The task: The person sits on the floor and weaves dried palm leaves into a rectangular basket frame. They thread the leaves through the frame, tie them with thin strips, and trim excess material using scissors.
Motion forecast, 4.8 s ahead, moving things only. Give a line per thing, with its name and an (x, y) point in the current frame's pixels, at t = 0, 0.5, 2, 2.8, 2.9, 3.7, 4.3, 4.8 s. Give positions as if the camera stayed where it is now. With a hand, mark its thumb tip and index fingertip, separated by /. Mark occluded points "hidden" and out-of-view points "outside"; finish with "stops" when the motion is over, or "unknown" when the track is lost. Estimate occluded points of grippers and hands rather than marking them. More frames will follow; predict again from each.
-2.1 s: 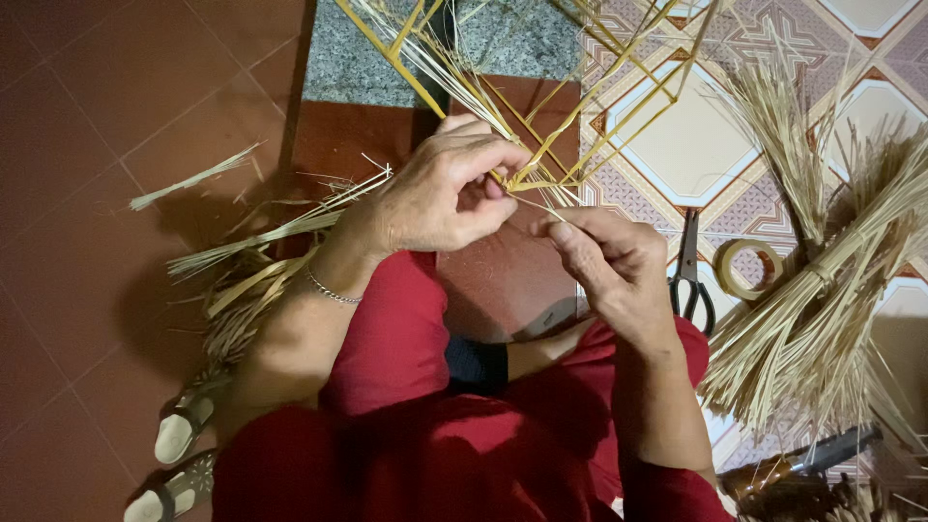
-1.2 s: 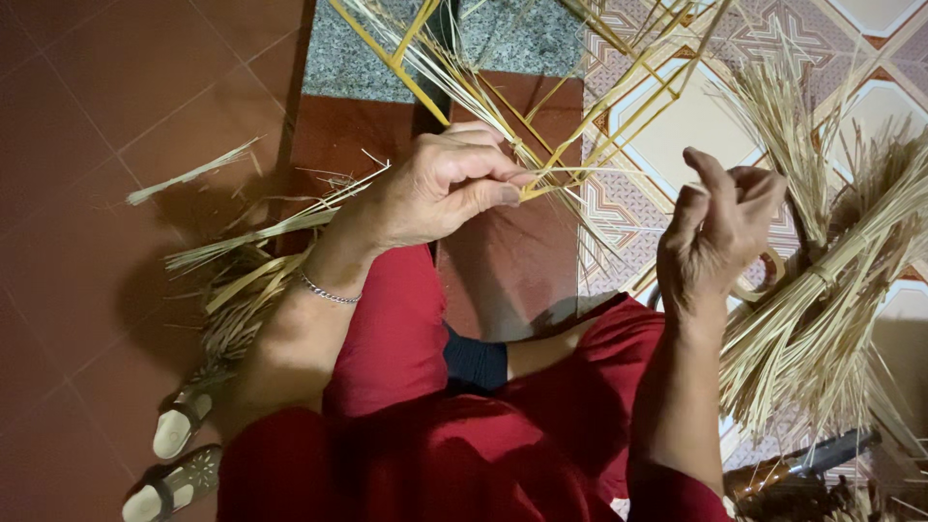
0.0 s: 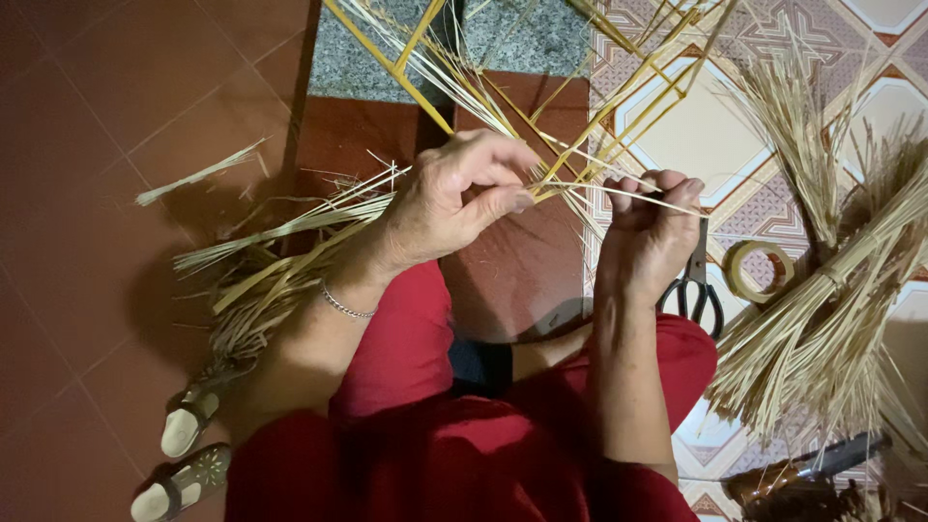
yellow basket frame with fanned palm strips: (519, 73) (519, 76) (516, 69) (515, 79) (511, 82) (509, 84) (504, 75) (491, 77)
thin palm tying strip: (616, 190) (604, 163) (533, 191) (466, 301) (457, 308) (454, 319) (467, 329) (445, 336)
left hand: (531, 195)/(533, 154) (529, 190)/(532, 168) (527, 212)/(516, 183) (536, 212)/(542, 142) (536, 215)/(541, 152) (530, 221)/(529, 185) (530, 223)/(529, 193) (513, 228)/(497, 216)
right hand: (704, 186)/(665, 188) (689, 152)/(654, 162) (528, 260)/(520, 279) (405, 413)/(435, 408) (388, 422)/(419, 417) (458, 321)/(445, 292) (466, 290)/(474, 309) (434, 302)/(454, 321)

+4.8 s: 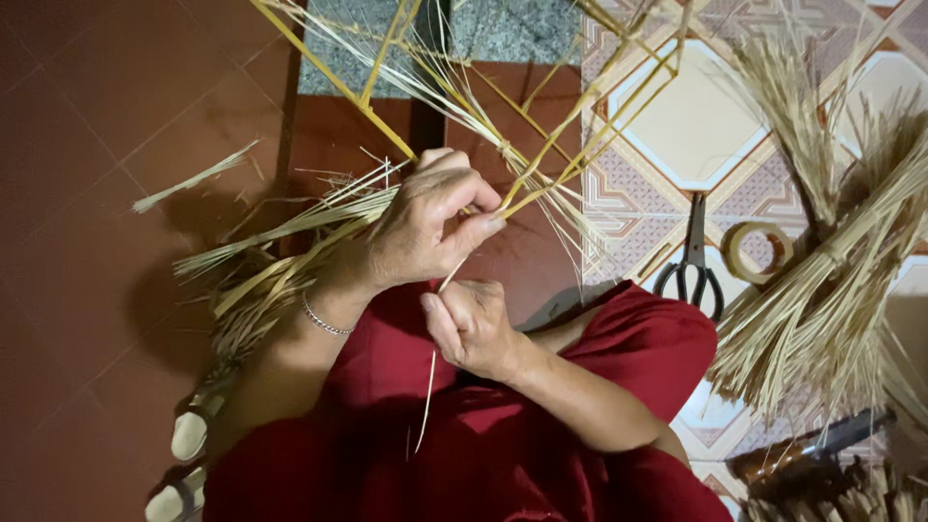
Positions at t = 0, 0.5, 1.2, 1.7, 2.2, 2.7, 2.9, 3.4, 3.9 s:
yellow basket frame with fanned palm strips: (471, 75) (470, 82) (418, 132) (430, 140) (427, 143) (395, 143) (387, 148) (381, 154) (391, 154)
black-handled scissors: (692, 258) (692, 258) (690, 237) (694, 241) (679, 263) (444, 355) (415, 349) (350, 340) (369, 341)
thin palm tying strip: (436, 334) (419, 345) (311, 407) (299, 449) (270, 476) (251, 469) (244, 470) (236, 467) (238, 463)
left hand: (500, 224)/(483, 212) (481, 224)/(458, 219) (401, 281)/(388, 278) (376, 274)/(368, 272) (346, 309)/(322, 262) (320, 316)/(319, 267) (319, 326)/(328, 269) (325, 331)/(336, 281) (325, 332)/(342, 276)
right hand: (426, 300)/(445, 318) (402, 311)/(433, 331) (680, 246)/(689, 252) (682, 264)/(718, 257) (732, 320)/(656, 261) (486, 367)/(468, 345) (467, 361)/(443, 341) (422, 349)/(386, 334) (390, 356)/(390, 326)

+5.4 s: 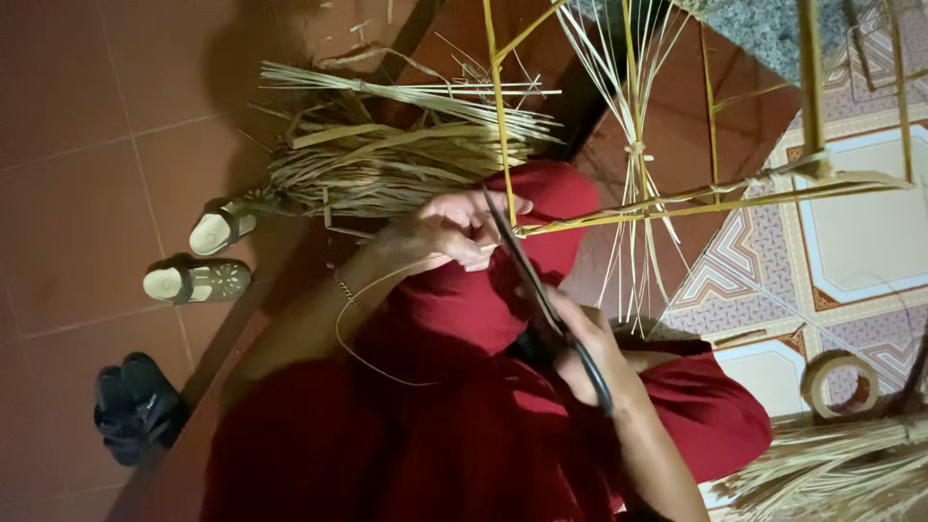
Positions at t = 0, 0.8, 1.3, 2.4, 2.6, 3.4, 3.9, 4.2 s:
yellow basket frame with fanned palm strips: (682, 101) (716, 103) (673, 88) (683, 89) (731, 107) (758, 161) (750, 166) (750, 163)
black-handled scissors: (548, 302) (796, 305) (771, 304) (873, 321) stops
thin palm tying strip: (339, 326) (384, 326) (364, 311) (395, 266) (400, 266) (493, 114) (527, 90) (526, 79)
left hand: (466, 256)/(527, 212) (567, 247)/(571, 233) (491, 208)/(494, 199) (433, 180)/(441, 175) (462, 179)/(474, 187) (506, 101)/(504, 94) (532, 96)/(526, 115) (518, 105)/(520, 119)
right hand: (554, 328)/(542, 291) (760, 297)/(783, 308) (725, 301)/(739, 308) (894, 255)/(859, 241) (907, 326)/(895, 320) (895, 335)/(888, 326) (709, 236)/(722, 232) (705, 230)/(720, 246)

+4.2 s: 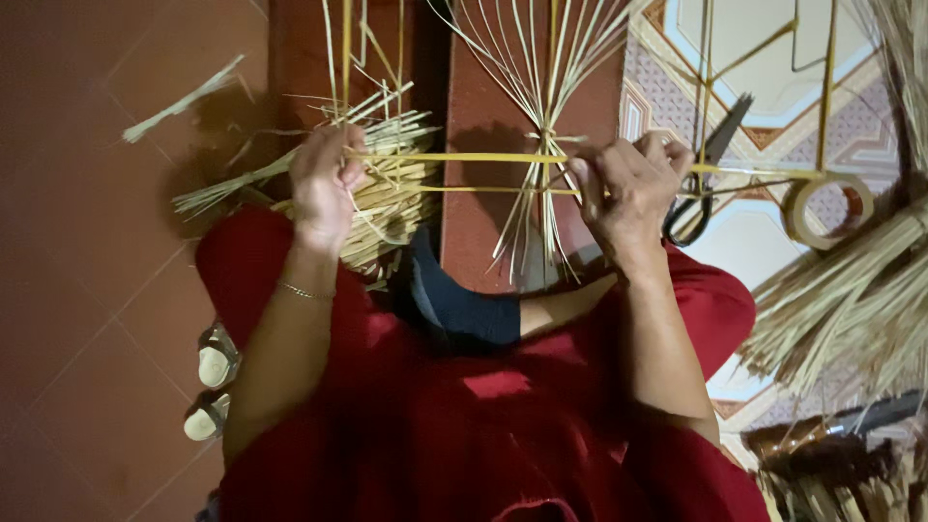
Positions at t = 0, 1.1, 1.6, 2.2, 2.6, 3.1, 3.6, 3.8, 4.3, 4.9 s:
yellow basket frame with fanned palm strips: (573, 73) (608, 61) (608, 52) (631, 31) outside outside outside outside (680, 5) (717, 32)
thin palm tying strip: (335, 109) (355, 88) (326, 73) (312, 92) (174, 83) (362, 109) (370, 159) (388, 152) (407, 147) (414, 79)
left hand: (341, 135)/(354, 144) outside/(350, 4) (359, 47)/(361, 58) (313, 23)/(372, 44) (131, 21)/(220, 21) (341, 29)/(341, 25) (421, 91)/(436, 93) (438, 73)/(445, 96) (443, 47)/(450, 86) (458, 38)/(462, 58)
right hand: (568, 157)/(591, 165) (574, 183)/(594, 183) (571, 189)/(599, 179) (595, 183)/(600, 171) (677, 133)/(678, 124) outside outside outside outside outside

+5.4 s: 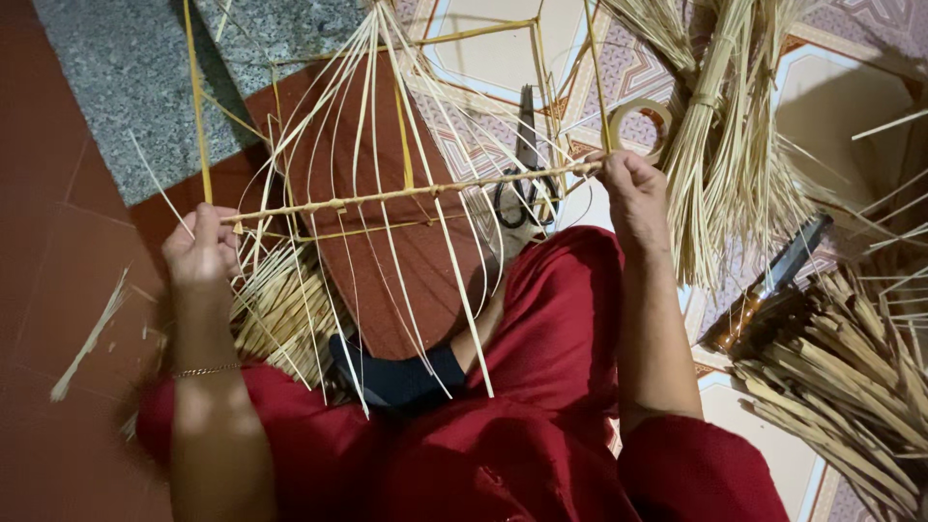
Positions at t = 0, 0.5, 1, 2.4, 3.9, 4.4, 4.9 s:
yellow basket frame with fanned palm strips: (399, 101) (405, 109) (404, 119) (390, 88) (402, 84) (341, 94) (209, 139)
thin palm tying strip: (203, 246) (198, 231) (213, 252) (206, 248) (220, 234) (100, 338) outside
left hand: (204, 203)/(231, 214) (197, 197)/(234, 209) (210, 194)/(237, 211) (212, 202)/(232, 208) (232, 197)/(241, 197) (144, 295)/(168, 304) (23, 327)/(37, 349)
right hand: (609, 156)/(597, 161) (608, 167)/(620, 153) (619, 168)/(625, 164) (607, 116)/(604, 131) (616, 141)/(581, 151) (626, 169)/(586, 174) (453, 160)/(439, 162)

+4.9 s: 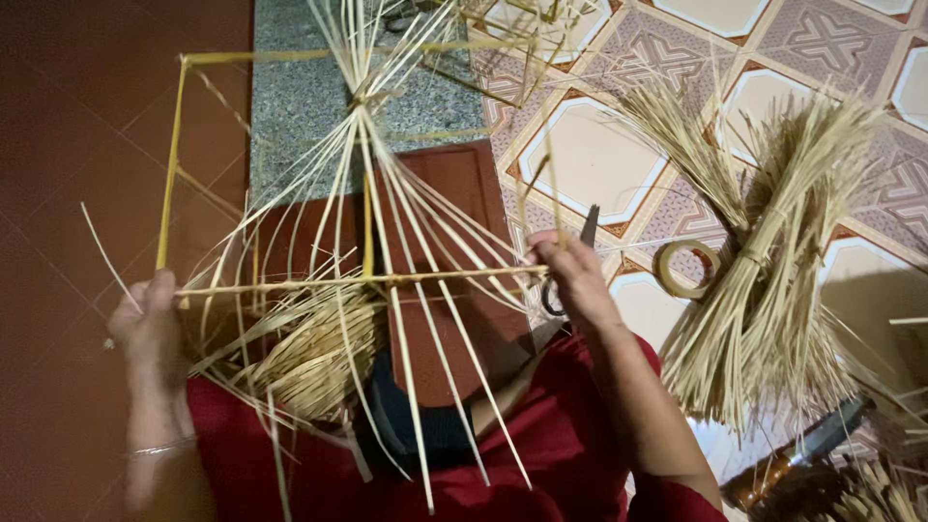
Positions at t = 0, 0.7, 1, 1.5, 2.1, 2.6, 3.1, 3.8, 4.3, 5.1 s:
yellow basket frame with fanned palm strips: (362, 181) (307, 230) (294, 250) (279, 256) (276, 248) (391, 135) (469, 45) (450, 21) (458, 11) (468, 13)
thin palm tying strip: (128, 297) (68, 347) (15, 396) outside (1, 396) (237, 187) (431, 189) (420, 146) (434, 151) (426, 145)
second yellow basket frame with palm strips: (515, 36) (515, 36) (517, 16) (530, 22) (539, 24) hidden hidden outside outside outside
left hand: (163, 282)/(165, 303) (105, 366)/(115, 379) (80, 391)/(84, 406) (59, 391)/(70, 409) (51, 390)/(73, 406) (257, 225)/(266, 230) (425, 114)/(439, 115) (422, 92)/(426, 91) (419, 69)/(432, 91) (418, 67)/(420, 70)
right hand: (543, 248)/(529, 247) (514, 70)/(526, 66) outside outside outside unknown

